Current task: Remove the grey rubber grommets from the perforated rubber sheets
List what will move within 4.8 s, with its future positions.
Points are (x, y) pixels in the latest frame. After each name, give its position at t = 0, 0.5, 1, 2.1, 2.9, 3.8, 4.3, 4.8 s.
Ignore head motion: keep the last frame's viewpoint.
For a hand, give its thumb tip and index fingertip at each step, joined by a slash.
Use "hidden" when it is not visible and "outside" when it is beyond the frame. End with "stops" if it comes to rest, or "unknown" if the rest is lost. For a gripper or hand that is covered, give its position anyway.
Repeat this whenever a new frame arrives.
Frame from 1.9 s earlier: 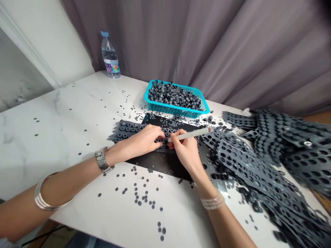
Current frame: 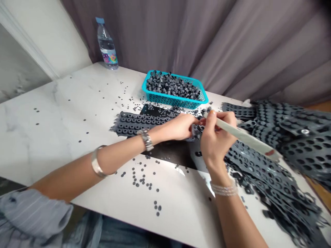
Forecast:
long white stick tool: (243, 137) (192, 125) (188, 123) (209, 126) (201, 125) (187, 127) (193, 126) (204, 126)
grey rubber sheet with grommets: (154, 123) (167, 124) (167, 125) (167, 131) (165, 132) (163, 125) (161, 129) (165, 128)
handful of grey rubber grommets: hidden hidden hidden (159, 119) (156, 120) (157, 132) (144, 118) (148, 122)
left hand: (192, 133)/(200, 134) (164, 135)/(167, 137) (163, 131)/(164, 135) (156, 120)/(160, 115) (158, 116)/(166, 116) (160, 135)/(163, 134) (156, 113)/(153, 112) (157, 115)/(159, 114)
right hand: (215, 111)/(211, 120) (174, 126)/(174, 134) (171, 128)/(172, 135) (184, 119)/(184, 129) (177, 121)/(178, 130) (167, 128)/(169, 135) (171, 125)/(172, 133) (178, 120)/(179, 129)

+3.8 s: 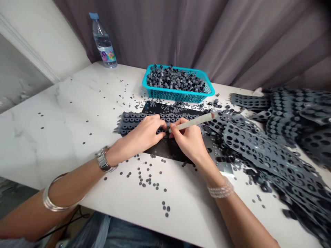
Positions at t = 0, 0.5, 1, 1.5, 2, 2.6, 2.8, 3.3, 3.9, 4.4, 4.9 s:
long white stick tool: (192, 122) (199, 121) (212, 120) (196, 119) (189, 118) (202, 123) (197, 124) (208, 120) (227, 118) (193, 117) (188, 116)
handful of grey rubber grommets: (160, 130) (146, 116) (151, 119) hidden hidden (145, 117) (145, 118) (147, 119) (154, 122) (159, 125) hidden
left hand: (164, 132)/(167, 132) (158, 109)/(155, 109) (160, 112)/(162, 110) (162, 111)/(166, 115) (166, 127)/(166, 132) (154, 109)/(154, 107) (155, 110)/(156, 107) (160, 110)/(159, 110) (167, 112)/(173, 114) (161, 127)/(163, 126) (161, 125)/(161, 127)
right hand: (172, 124)/(174, 132) (175, 121)/(176, 129) (183, 116)/(184, 125) (175, 120)/(177, 128) (173, 122)/(172, 128) (188, 118)/(187, 123) (188, 120)/(187, 124) (194, 115)/(194, 122) (196, 107)/(195, 117) (170, 119)/(172, 128) (168, 121)/(170, 128)

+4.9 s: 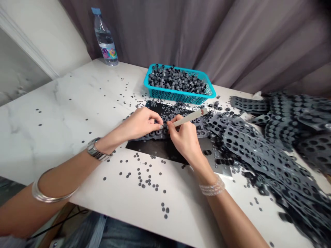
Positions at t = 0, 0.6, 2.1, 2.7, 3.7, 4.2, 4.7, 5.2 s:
long white stick tool: (189, 118) (211, 122) (203, 118) (211, 116) (222, 115) (207, 119) (208, 118) (211, 118)
grey rubber sheet with grommets: (165, 127) (169, 126) (167, 127) (173, 125) (171, 127) stops
left hand: (161, 125)/(162, 128) (165, 116)/(161, 117) (161, 111)/(156, 113) (158, 115)/(158, 113) (185, 65)/(190, 62) (178, 71)/(183, 66) (171, 86)/(173, 86) (159, 132)/(163, 133)
right hand: (169, 122)/(171, 129) (184, 113)/(184, 123) (179, 120)/(180, 129) (191, 118)/(190, 128) (201, 112)/(196, 121) (186, 114)/(184, 122) unknown

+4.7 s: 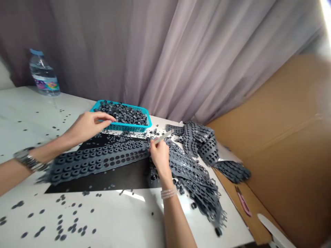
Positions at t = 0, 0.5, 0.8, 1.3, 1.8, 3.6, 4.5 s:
long white stick tool: (142, 143) (141, 143) (128, 149) (123, 148) (133, 148) (127, 148) (147, 144)
left hand: (112, 121)/(115, 120) (98, 163)/(104, 163) (100, 165)/(106, 166) (99, 162)/(102, 167) (91, 147)/(93, 146) (90, 142)/(90, 143) (112, 151)/(116, 149)

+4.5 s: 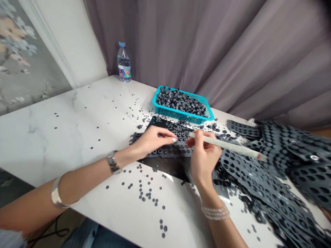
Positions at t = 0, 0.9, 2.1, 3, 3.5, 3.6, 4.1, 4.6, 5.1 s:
long white stick tool: (225, 145) (186, 141) (205, 142) (184, 139) (201, 141) (206, 141) (204, 141) (200, 140) (226, 141)
grey rubber sheet with grommets: (173, 145) (168, 142) (171, 146) (166, 142) (167, 147) (169, 147) (168, 147) (171, 145) (175, 145)
handful of grey rubber grommets: hidden (158, 150) (152, 139) (157, 146) (149, 135) (149, 136) (153, 135) (155, 135) (150, 133)
left hand: (177, 139)/(178, 138) (160, 152)/(161, 154) (161, 132)/(161, 131) (159, 147)/(161, 149) (159, 130)/(155, 130) (160, 131)/(158, 131) (159, 131)/(158, 128) (158, 127)/(158, 127) (153, 128)/(154, 127)
right hand: (200, 130)/(194, 137) (169, 143)/(168, 153) (183, 138)/(180, 150) (168, 142)/(167, 149) (178, 137)/(176, 146) (182, 136)/(179, 145) (179, 137)/(175, 146) (182, 141)/(181, 149) (197, 135)/(195, 143)

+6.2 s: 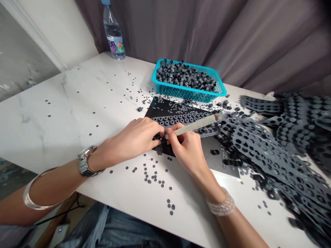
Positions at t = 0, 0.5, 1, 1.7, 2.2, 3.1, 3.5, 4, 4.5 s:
long white stick tool: (194, 126) (188, 125) (218, 121) (197, 123) (192, 123) (198, 125) (203, 119) (204, 119) (192, 122)
handful of grey rubber grommets: (157, 136) (152, 128) (146, 118) (149, 117) (156, 133) (145, 116) (144, 115) (143, 113) (156, 131)
left hand: (158, 139)/(158, 143) (158, 127)/(155, 127) (161, 114)/(158, 112) (159, 108)/(160, 111) (158, 136)/(161, 135) (155, 109)/(156, 108) (155, 110)/(152, 107) (155, 102)/(152, 104) (160, 134)/(166, 135)
right hand: (168, 130)/(168, 140) (167, 132)/(168, 141) (187, 119)/(186, 136) (171, 123)/(171, 136) (167, 127)/(167, 139) (173, 123)/(172, 134) (178, 117)/(176, 125) (176, 117)/(173, 129) (168, 124)/(168, 136)

